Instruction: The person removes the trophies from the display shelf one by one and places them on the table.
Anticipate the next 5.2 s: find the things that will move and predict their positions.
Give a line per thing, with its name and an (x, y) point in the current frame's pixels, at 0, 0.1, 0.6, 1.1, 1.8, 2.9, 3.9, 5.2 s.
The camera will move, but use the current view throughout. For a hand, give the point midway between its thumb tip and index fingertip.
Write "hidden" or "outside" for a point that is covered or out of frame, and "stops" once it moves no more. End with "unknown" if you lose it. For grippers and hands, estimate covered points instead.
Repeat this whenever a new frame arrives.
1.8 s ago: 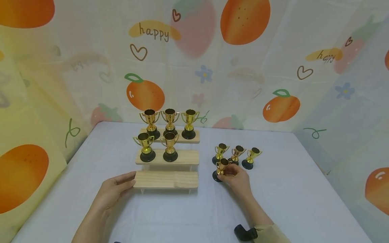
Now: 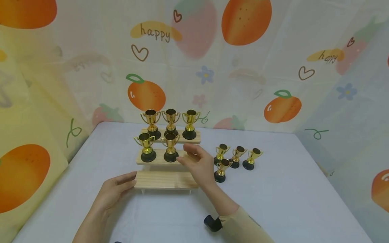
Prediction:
small gold trophy with black base: (171, 147) (171, 147) (171, 147) (171, 147) (176, 148) (232, 139) (244, 161) (238, 173)
right hand: (177, 151) (175, 151) (169, 150) (166, 151) (172, 150) (225, 143) (238, 164) (232, 175)

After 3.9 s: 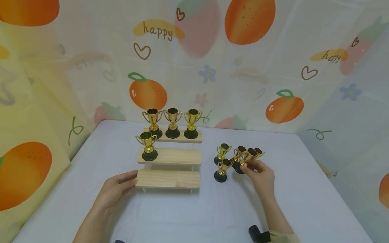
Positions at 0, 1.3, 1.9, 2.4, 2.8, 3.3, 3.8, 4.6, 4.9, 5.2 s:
small gold trophy with black base: (246, 161) (239, 173) stops
right hand: (239, 164) (234, 174) (234, 175) (238, 171) (248, 164) (231, 151) (184, 150) (152, 149) (148, 149) (146, 149)

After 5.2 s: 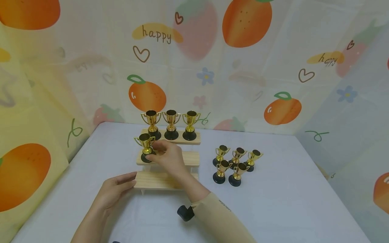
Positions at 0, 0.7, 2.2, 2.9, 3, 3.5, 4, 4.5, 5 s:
small gold trophy with black base: (146, 148) (146, 148) (193, 144) (250, 143) (258, 145) (260, 163) (256, 171) (257, 174) (255, 175)
right hand: (145, 150) (144, 151) (188, 148) (243, 148) (250, 149) (255, 166) (251, 174) (251, 176) (249, 177)

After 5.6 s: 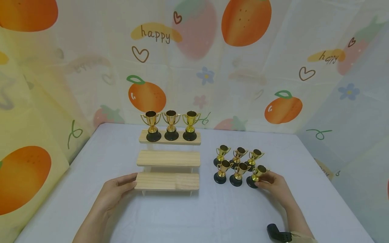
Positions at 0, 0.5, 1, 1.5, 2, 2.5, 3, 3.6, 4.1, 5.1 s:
small gold trophy with black base: (190, 126) (190, 126) (190, 126) (190, 126) (190, 126) (190, 126) (190, 125) (193, 126) (203, 127) (232, 150)
right hand: (251, 178) (255, 174) (268, 158) (243, 141) (207, 136) (193, 130) (187, 128) (189, 130) (198, 130) (226, 154)

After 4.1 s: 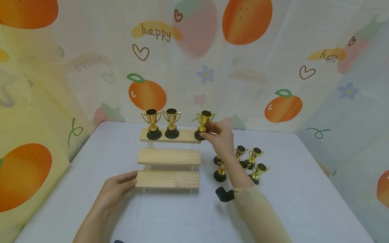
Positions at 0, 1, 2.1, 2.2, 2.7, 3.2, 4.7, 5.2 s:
small gold trophy with black base: (204, 126) (233, 148) (227, 174) (227, 175) (224, 183) (225, 185) (230, 182) (230, 182)
right hand: (198, 129) (226, 152) (221, 177) (221, 179) (220, 186) (219, 188) (224, 180) (227, 164)

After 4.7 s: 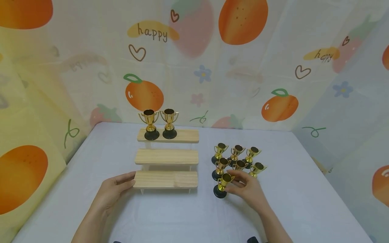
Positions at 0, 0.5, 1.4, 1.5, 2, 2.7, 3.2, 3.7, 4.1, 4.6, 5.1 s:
small gold trophy with black base: (169, 124) (169, 124) (169, 124) (169, 124) (169, 124) (169, 124) (175, 123) (202, 124) (227, 134) (246, 152) (249, 168)
right hand: (222, 179) (225, 163) (180, 132) (177, 130) (169, 126) (166, 127) (171, 126) (196, 128) (221, 138) (238, 156) (242, 171)

